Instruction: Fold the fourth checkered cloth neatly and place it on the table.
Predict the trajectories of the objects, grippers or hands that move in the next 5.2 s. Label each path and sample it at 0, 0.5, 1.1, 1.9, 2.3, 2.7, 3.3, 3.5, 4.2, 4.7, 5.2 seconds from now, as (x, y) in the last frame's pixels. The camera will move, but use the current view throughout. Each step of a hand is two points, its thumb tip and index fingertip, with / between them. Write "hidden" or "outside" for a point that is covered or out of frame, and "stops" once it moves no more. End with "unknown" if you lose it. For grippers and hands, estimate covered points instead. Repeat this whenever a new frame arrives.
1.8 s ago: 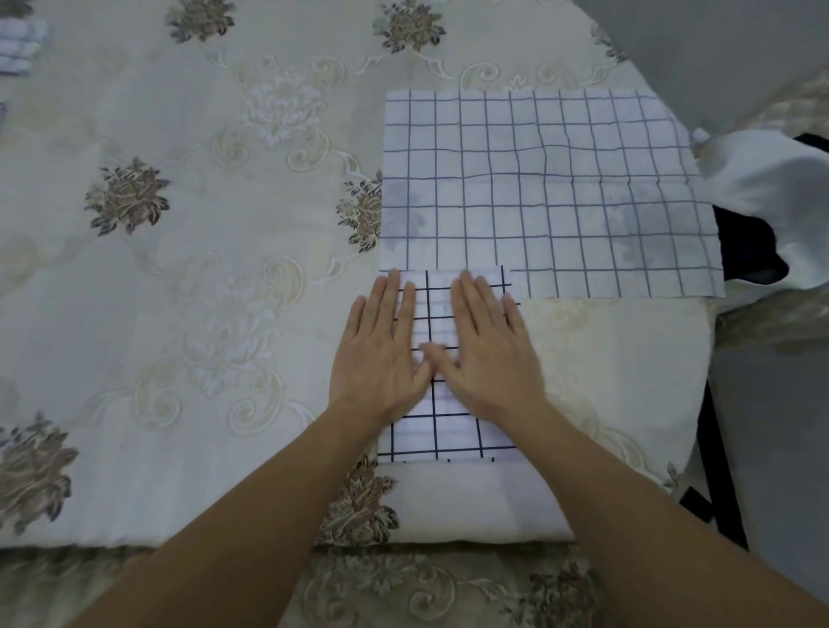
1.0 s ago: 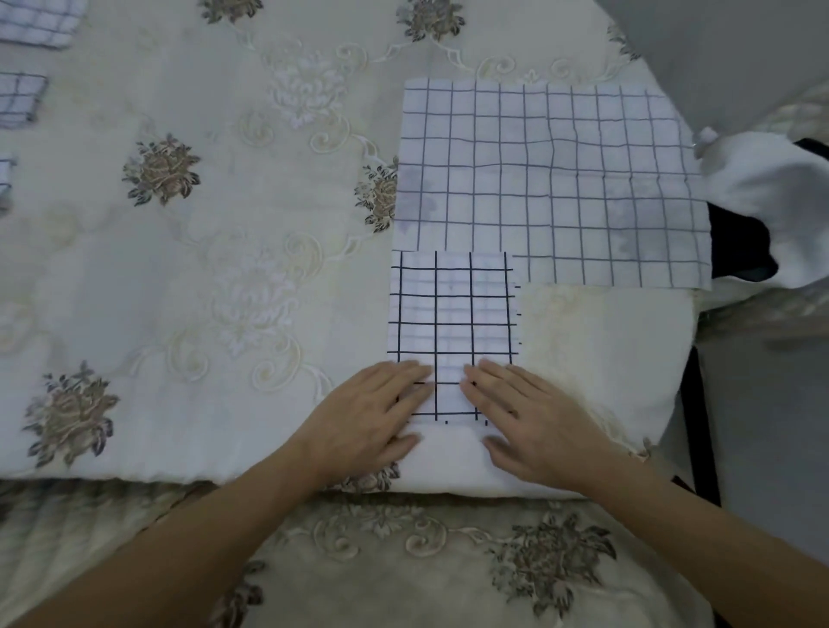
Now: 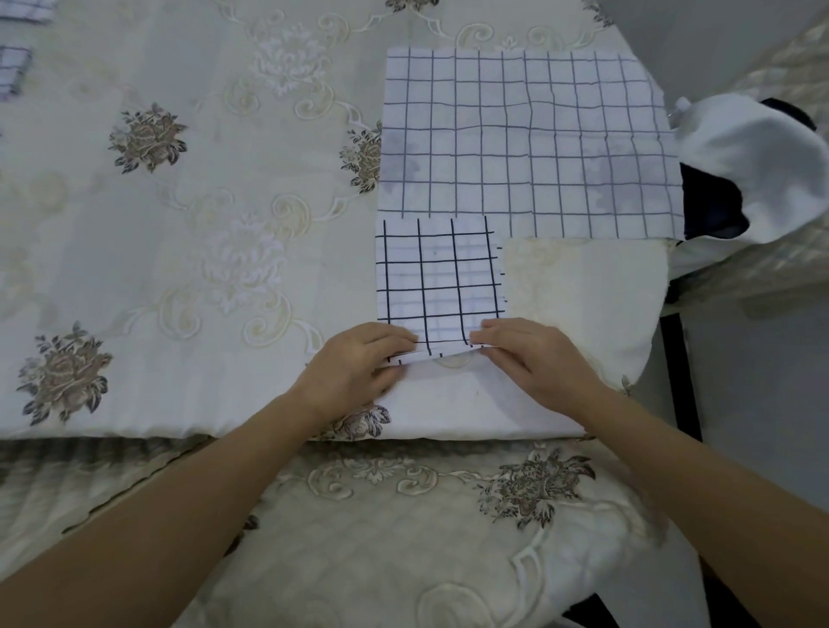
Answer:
white checkered cloth: (440, 287) (446, 313) (449, 294) (447, 291) (448, 291) (448, 288) (451, 293) (451, 292) (459, 292) (446, 291) (444, 302)
left hand: (404, 363)/(411, 346) (390, 367)/(396, 347) (391, 286)/(381, 303) (384, 275)/(378, 297) (381, 281)/(371, 292) (439, 297)/(431, 254) (425, 290)/(411, 244) (418, 287)/(399, 241) (425, 306)/(401, 258) (408, 311)/(372, 285) (445, 336)/(429, 340)
right hand: (487, 349)/(475, 340) (495, 370)/(491, 356) (497, 283)/(519, 303) (494, 265)/(511, 292) (495, 265)/(519, 287) (457, 265)/(466, 241) (468, 297)/(493, 249) (474, 296)/(500, 249) (494, 302)/(519, 251) (468, 258)/(465, 236) (441, 268)/(449, 253)

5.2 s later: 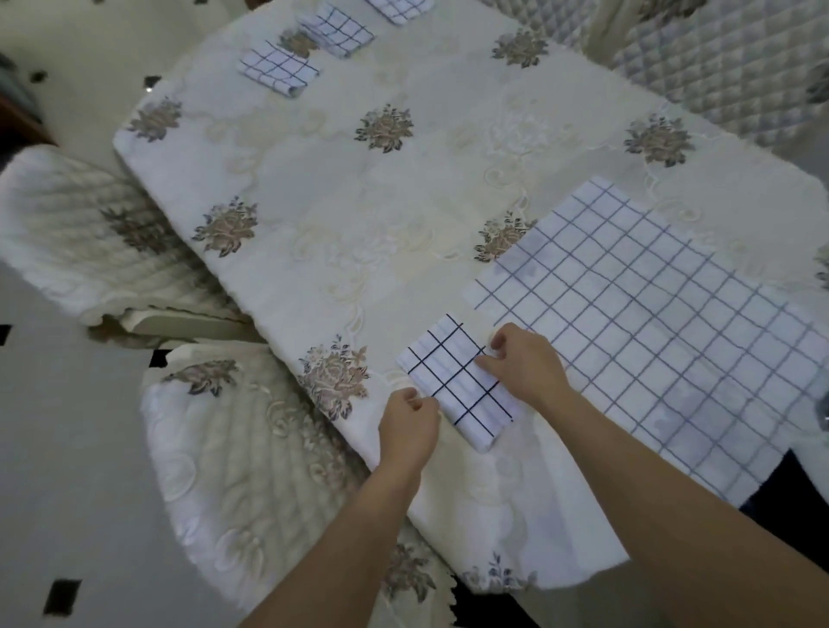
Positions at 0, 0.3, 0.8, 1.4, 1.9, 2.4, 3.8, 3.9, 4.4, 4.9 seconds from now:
white checkered cloth: (456, 381) (465, 380) (487, 378) (429, 389) (344, 433) (162, 569) outside outside outside outside
left hand: (431, 403)/(422, 395) (442, 384)/(438, 389) (460, 373)/(463, 373) (375, 359)/(393, 377) (279, 399)/(301, 429) (45, 577)/(88, 614) outside outside outside outside
right hand: (477, 356)/(495, 351) (480, 362)/(501, 370) (500, 367)/(508, 364) (456, 373)/(449, 387) (393, 397)/(396, 445) (201, 495)/(220, 533) outside outside outside outside

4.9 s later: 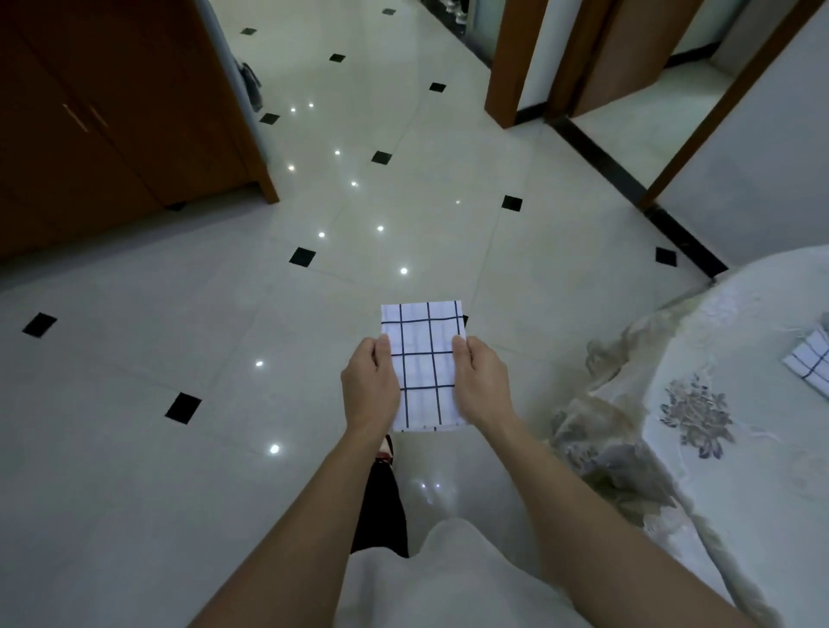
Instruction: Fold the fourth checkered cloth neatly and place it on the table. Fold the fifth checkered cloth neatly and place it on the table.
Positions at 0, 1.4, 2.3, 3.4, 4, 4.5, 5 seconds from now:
white checkered cloth: (424, 365) (727, 186) outside outside outside stops
left hand: (378, 338)/(384, 368) (710, 165)/(692, 182) outside outside outside outside outside
right hand: (461, 339)/(460, 370) (750, 215)/(723, 225) outside/(813, 404) (798, 463)/(787, 452) outside outside outside

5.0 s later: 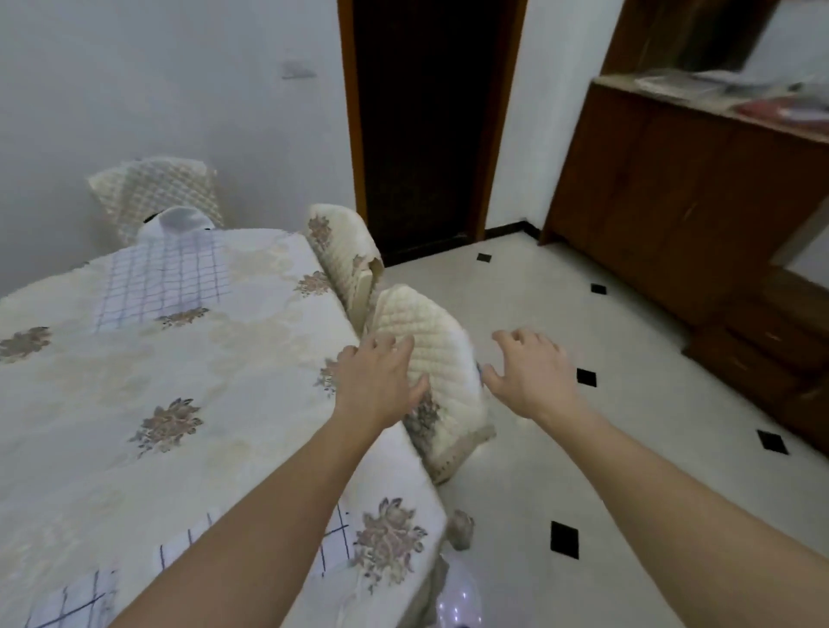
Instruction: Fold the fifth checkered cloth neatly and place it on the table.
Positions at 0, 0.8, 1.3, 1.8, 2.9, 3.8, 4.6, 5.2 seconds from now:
left hand: (425, 373)/(405, 343) (623, 318)/(602, 298) (616, 258)/(595, 246) (544, 202)/(526, 195) (423, 138)/(408, 137) (296, 150)/(281, 154) (231, 207)/(213, 213) (240, 259)/(218, 262)
right hand: (485, 362)/(497, 341) (664, 319)/(673, 308) (641, 255)/(643, 249) (556, 202)/(557, 194) (430, 143)/(426, 140) (305, 155)/(298, 154) (220, 197)/(210, 203) (224, 236)/(208, 240)

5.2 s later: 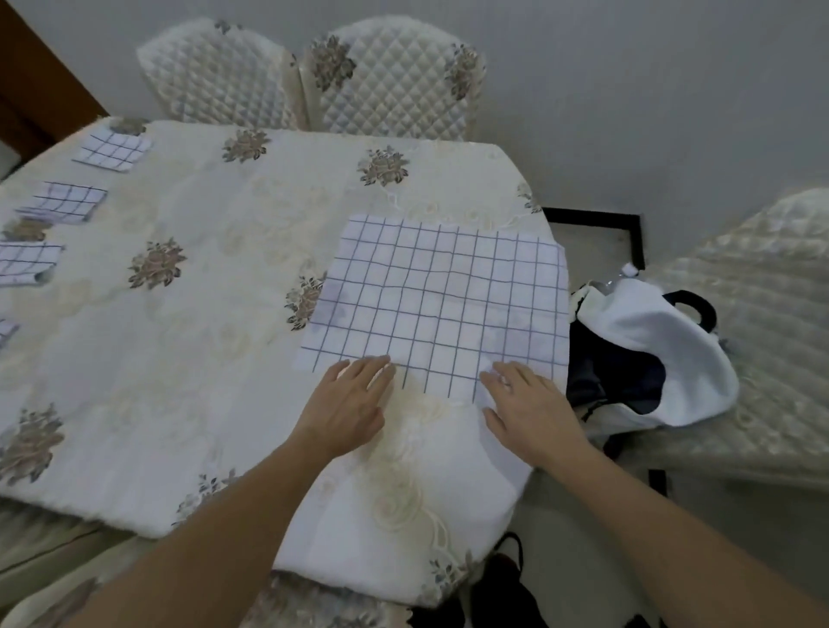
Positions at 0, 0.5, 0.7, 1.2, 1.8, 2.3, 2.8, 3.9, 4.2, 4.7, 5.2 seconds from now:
white checkered cloth: (440, 304) (440, 304) (440, 304) (437, 308) (431, 327) (410, 353) (370, 430) (394, 380) (399, 377) (385, 379) (387, 379)
left hand: (373, 415)/(385, 374) (390, 396)/(399, 368) (389, 389)/(400, 369) (393, 377)/(397, 372) (380, 405)/(383, 383) (336, 426)/(349, 418) (251, 509)/(272, 499) (276, 343)/(257, 359) (279, 342)/(263, 355) (362, 442)/(360, 397) (306, 429)/(314, 388)
right hand: (491, 413)/(491, 379) (481, 409)/(481, 382) (489, 404)/(485, 381) (474, 407)/(485, 378) (489, 414)/(478, 389) (492, 462)/(476, 428) (508, 519)/(480, 501) (499, 342)/(521, 356) (500, 335)/(518, 352) (419, 435)/(414, 398) (460, 422)/(442, 401)

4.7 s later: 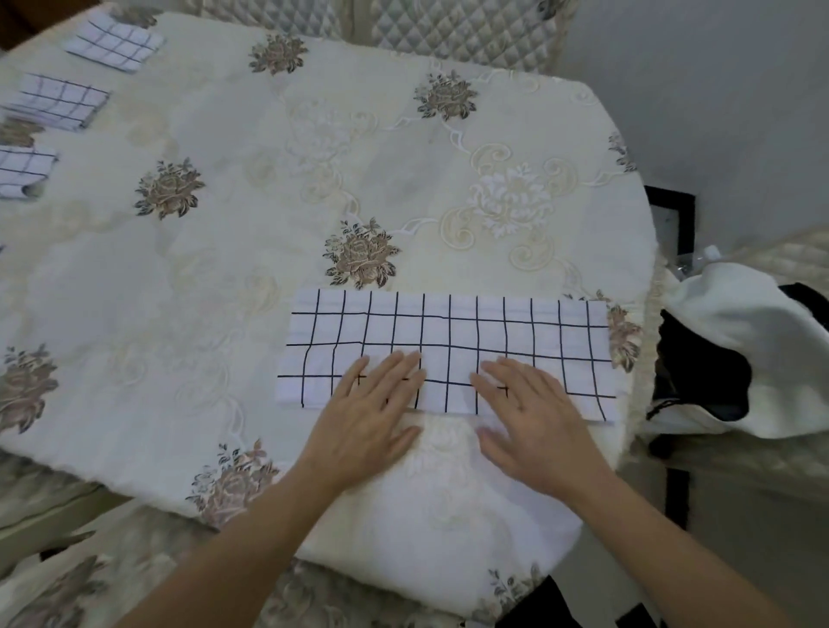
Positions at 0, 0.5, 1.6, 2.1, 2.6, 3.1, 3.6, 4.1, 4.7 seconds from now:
white checkered cloth: (448, 354) (449, 353) (450, 363) (442, 363) (449, 364) (444, 363) (449, 372) (437, 357) (418, 355)
left hand: (415, 424)/(414, 371) (348, 402)/(358, 355) (397, 381)/(388, 336) (435, 366)/(427, 318) (364, 350)/(336, 307) (336, 357)/(308, 315) (293, 391)/(262, 388) (295, 399)/(263, 405) (290, 392)/(258, 394)
right hand: (486, 424)/(482, 379) (534, 412)/(511, 385) (481, 387)/(497, 335) (437, 360)/(451, 319) (542, 353)/(583, 319) (551, 364)/(589, 321) (413, 324)/(403, 294) (305, 339)/(272, 332) (299, 345)/(287, 332)

